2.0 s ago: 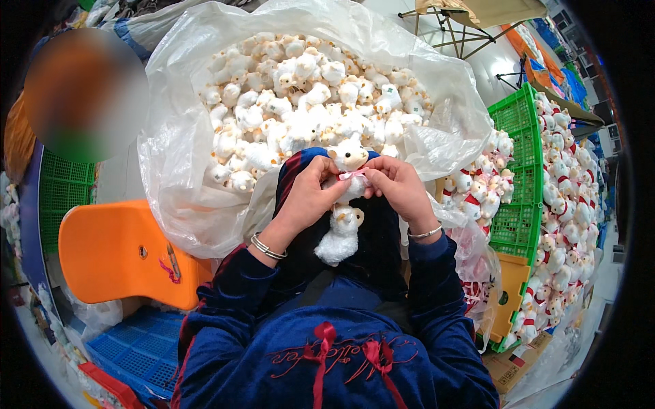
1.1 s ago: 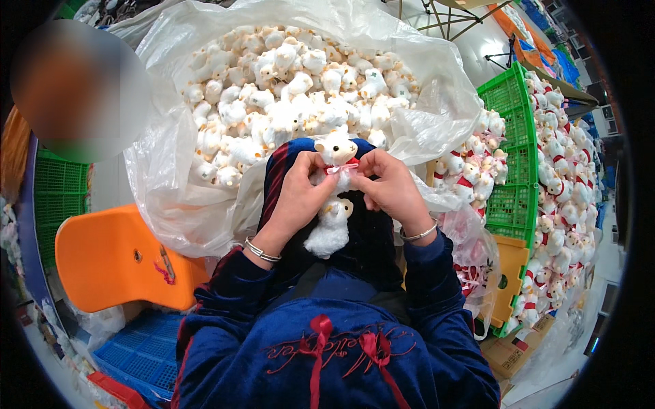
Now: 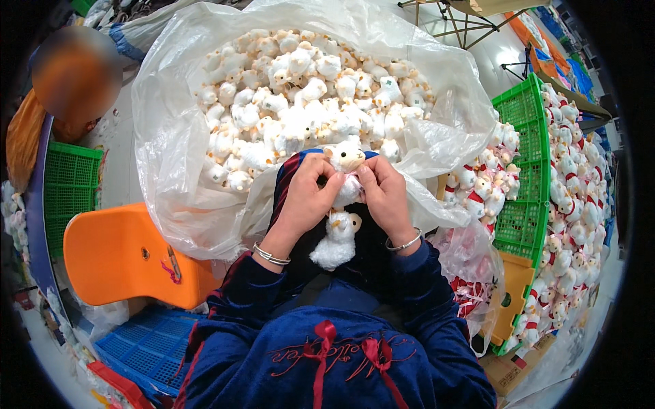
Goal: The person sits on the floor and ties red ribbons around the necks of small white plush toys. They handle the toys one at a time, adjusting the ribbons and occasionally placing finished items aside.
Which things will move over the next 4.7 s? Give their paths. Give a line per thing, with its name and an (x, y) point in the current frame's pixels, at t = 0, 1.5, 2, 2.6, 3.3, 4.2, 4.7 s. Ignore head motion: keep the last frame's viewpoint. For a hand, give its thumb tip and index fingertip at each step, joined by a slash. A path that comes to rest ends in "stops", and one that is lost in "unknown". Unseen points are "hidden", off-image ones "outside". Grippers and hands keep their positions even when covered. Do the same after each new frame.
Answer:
white plush goat with red cape and bow: (347, 171) (343, 175) (345, 171) (500, 212) hidden hidden hidden
white plush goat: (337, 240) (337, 240) (337, 240) (335, 237) (350, 235) (312, 236) (299, 264)
left hand: (342, 176)/(329, 177) (335, 184)/(328, 184) (340, 197)/(327, 178) (320, 238)/(314, 210) (338, 244)/(344, 205) (317, 226)/(328, 207) (300, 255)/(313, 227)
right hand: (360, 168)/(359, 175) (360, 170)/(355, 177) (347, 183)/(359, 164) (507, 212)/(523, 206) (445, 284)/(450, 283) (466, 246)/(465, 247) (472, 241)/(462, 240)

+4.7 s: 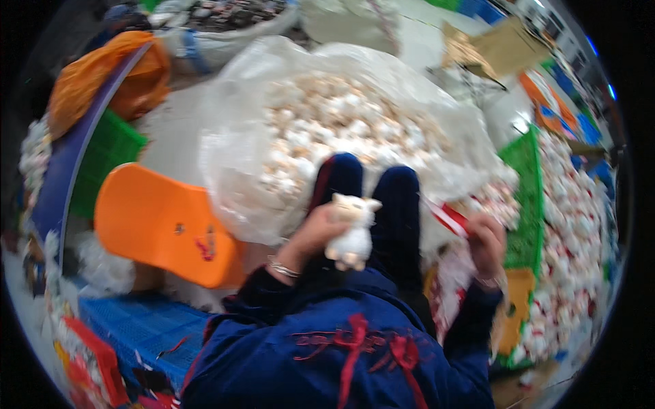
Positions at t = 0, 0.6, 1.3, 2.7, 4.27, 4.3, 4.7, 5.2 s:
white plush goat: (351, 231) (331, 243) (378, 260) (377, 272) (368, 274) (367, 273) (366, 279) (371, 271)
red cape with pale ribbon ties: (450, 218) (394, 210) (385, 225) (388, 255) hidden hidden hidden (376, 248)
left hand: (351, 227)/(361, 213) (319, 248)/(336, 210) (371, 282)/(379, 239) (370, 288)/(379, 264) (361, 296)/(381, 249) (362, 296)/(381, 250) (366, 297)/(380, 249) (372, 286)/(377, 261)
right hand: (479, 228)/(471, 228) (414, 210)/(408, 208) (398, 224)/(389, 232) (397, 266)/(396, 261) (378, 266)/(363, 255) (376, 265)/(362, 255) (372, 269)/(364, 267) (383, 254)/(385, 256)

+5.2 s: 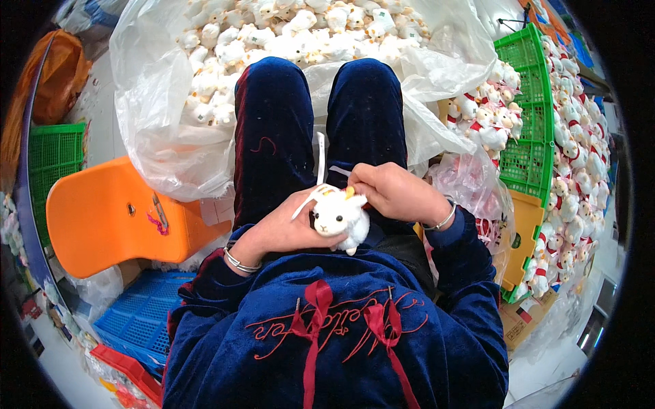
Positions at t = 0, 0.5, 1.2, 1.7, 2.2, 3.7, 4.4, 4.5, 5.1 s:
white plush goat: (341, 218) (339, 196) (349, 195) (353, 197) (350, 184) (352, 176) (355, 188) (355, 187) (362, 200)
red cape with pale ribbon ties: (343, 182) (357, 186) (375, 192) (364, 199) (359, 188) (356, 180) (358, 184) (357, 185) (367, 184)
left hand: (345, 240)/(348, 199) (341, 210)/(339, 189) (330, 200)/(329, 195) (342, 211)/(338, 199) (343, 199)/(335, 191) (341, 185)/(338, 180) (352, 188)/(348, 184) (353, 188)/(351, 183) (358, 191)/(360, 179)
right hand: (354, 190)/(358, 189) (344, 217)/(354, 196) (351, 203)/(356, 187) (351, 210)/(360, 192) (363, 191)/(371, 185) (365, 180)/(371, 177) (363, 190)/(370, 184) (365, 193)/(372, 187) (326, 161)/(327, 160)

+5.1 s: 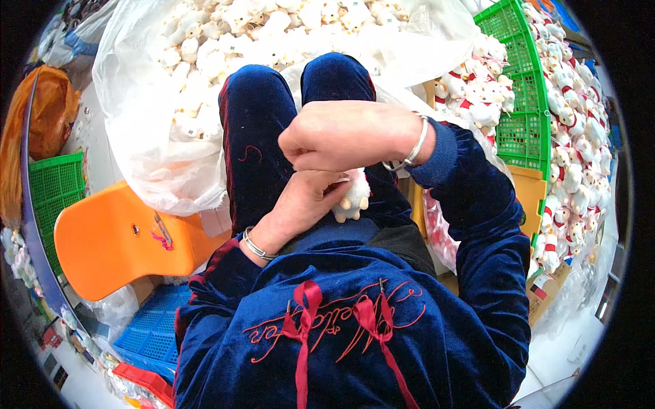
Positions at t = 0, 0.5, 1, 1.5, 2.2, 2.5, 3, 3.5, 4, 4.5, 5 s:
white plush goat: (352, 194) (347, 181) (350, 179) (352, 178) (341, 180) (341, 179) (336, 175) (336, 174) (333, 176) stops
red cape with pale ribbon ties: (353, 178) (361, 178) (361, 180) (358, 177) (356, 176) (354, 175) (339, 170) (346, 158) (333, 178) (324, 162) (325, 169)
left hand: (348, 186)/(348, 174) (347, 175)/(343, 175) (352, 184)/(334, 171) (352, 186)/(337, 172) (323, 183)/(313, 178) (330, 180)/(321, 178) (326, 176)/(319, 172) (319, 164)/(314, 158) (329, 184)/(332, 171) (319, 163)/(333, 171) (336, 174)/(340, 172)
right hand: (305, 162)/(307, 160) (368, 163)/(379, 156) (366, 171)/(369, 176) (355, 187)/(361, 176) (349, 186)/(357, 174) (348, 184)/(355, 172) (346, 174)/(352, 171) (350, 162)/(358, 162) (343, 176)/(343, 169) (338, 184)/(335, 179) (336, 170)/(330, 157)

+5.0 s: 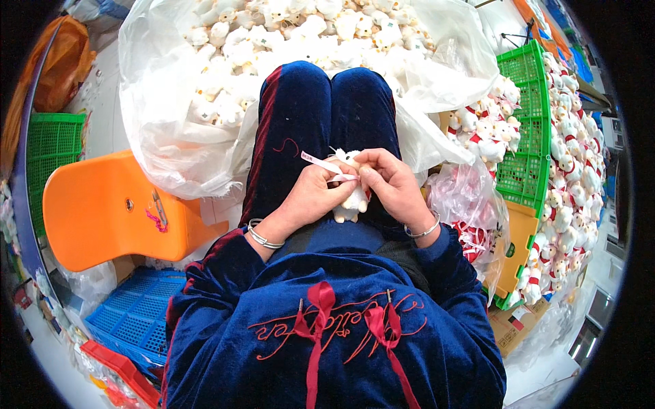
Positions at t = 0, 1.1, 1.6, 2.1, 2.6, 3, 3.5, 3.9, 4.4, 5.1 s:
red cape with pale ribbon ties: (345, 176) (353, 181) (366, 180) (366, 184) (369, 182) (367, 183) (370, 182) (369, 181) (362, 183) (359, 185)
right hand: (356, 179)/(352, 165) (373, 176)/(370, 167) (383, 169)/(375, 166) (380, 190)/(376, 207) (400, 170)/(391, 187) (378, 207)/(372, 209) (388, 190)/(383, 192) (401, 176)/(391, 183) (370, 189)/(371, 184) (366, 187)/(366, 181)

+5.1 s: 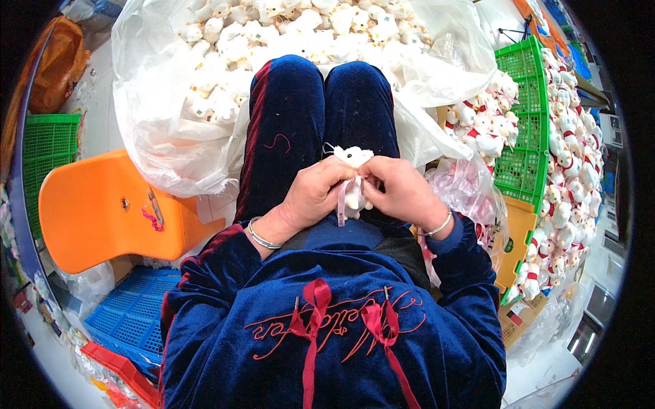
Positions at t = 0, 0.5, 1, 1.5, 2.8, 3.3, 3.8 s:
red cape with pale ribbon ties: (356, 181) (359, 179) (355, 177) (356, 182) (366, 177) (378, 181) (376, 178)
left hand: (355, 186)/(356, 178) (352, 188)/(352, 178) (338, 182)/(343, 174) (349, 193)/(350, 190) (359, 180)/(360, 176) (370, 182)/(374, 176) (371, 182)/(374, 176)
right hand: (363, 183)/(364, 177) (381, 164)/(382, 171) (351, 183)/(367, 172) (356, 186)/(359, 177) (368, 173)/(366, 176) (384, 166)/(378, 173) (377, 175)/(380, 174)

